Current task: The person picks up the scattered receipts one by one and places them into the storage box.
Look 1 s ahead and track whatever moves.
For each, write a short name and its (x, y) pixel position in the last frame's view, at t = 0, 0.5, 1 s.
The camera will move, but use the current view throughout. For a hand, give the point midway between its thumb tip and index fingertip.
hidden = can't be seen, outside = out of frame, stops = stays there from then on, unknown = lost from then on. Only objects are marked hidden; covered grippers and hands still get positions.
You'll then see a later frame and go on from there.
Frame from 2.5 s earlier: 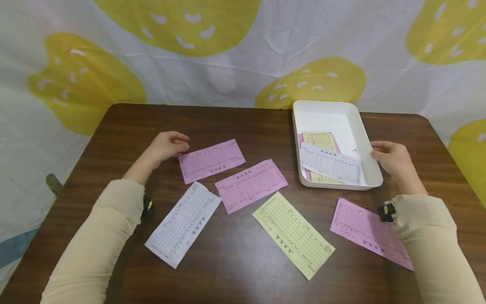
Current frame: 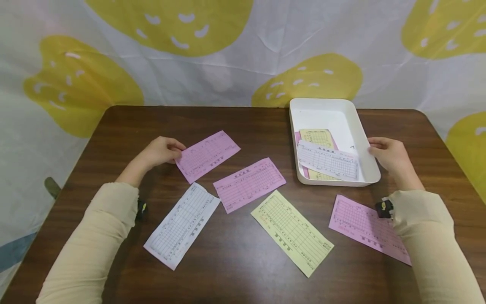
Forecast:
pink receipt: (207, 155) (210, 144) (224, 122)
left hand: (190, 152) (192, 143) (202, 132)

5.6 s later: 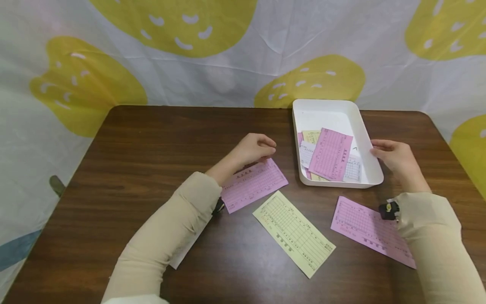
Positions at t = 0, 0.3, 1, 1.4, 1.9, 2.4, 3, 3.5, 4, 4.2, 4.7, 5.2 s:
pink receipt: (253, 186) (253, 186) (253, 186) (253, 186) (252, 184) (251, 183) (245, 176) (245, 178) (244, 178) (244, 177) (245, 167) (260, 140)

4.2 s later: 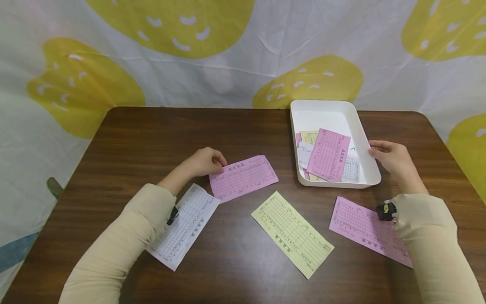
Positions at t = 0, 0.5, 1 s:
pink receipt: (243, 178) (243, 168) (259, 141)
left hand: (228, 168) (230, 160) (238, 145)

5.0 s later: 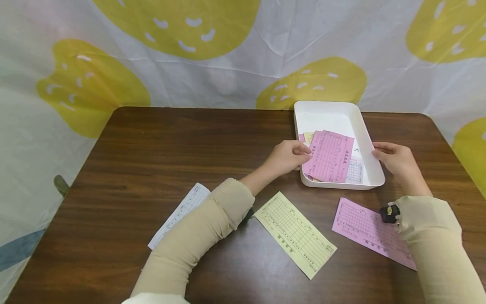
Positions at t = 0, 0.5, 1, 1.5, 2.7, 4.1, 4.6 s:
white receipt: (178, 215) (178, 215) (178, 215) (178, 215) (192, 217) (228, 187) (227, 173)

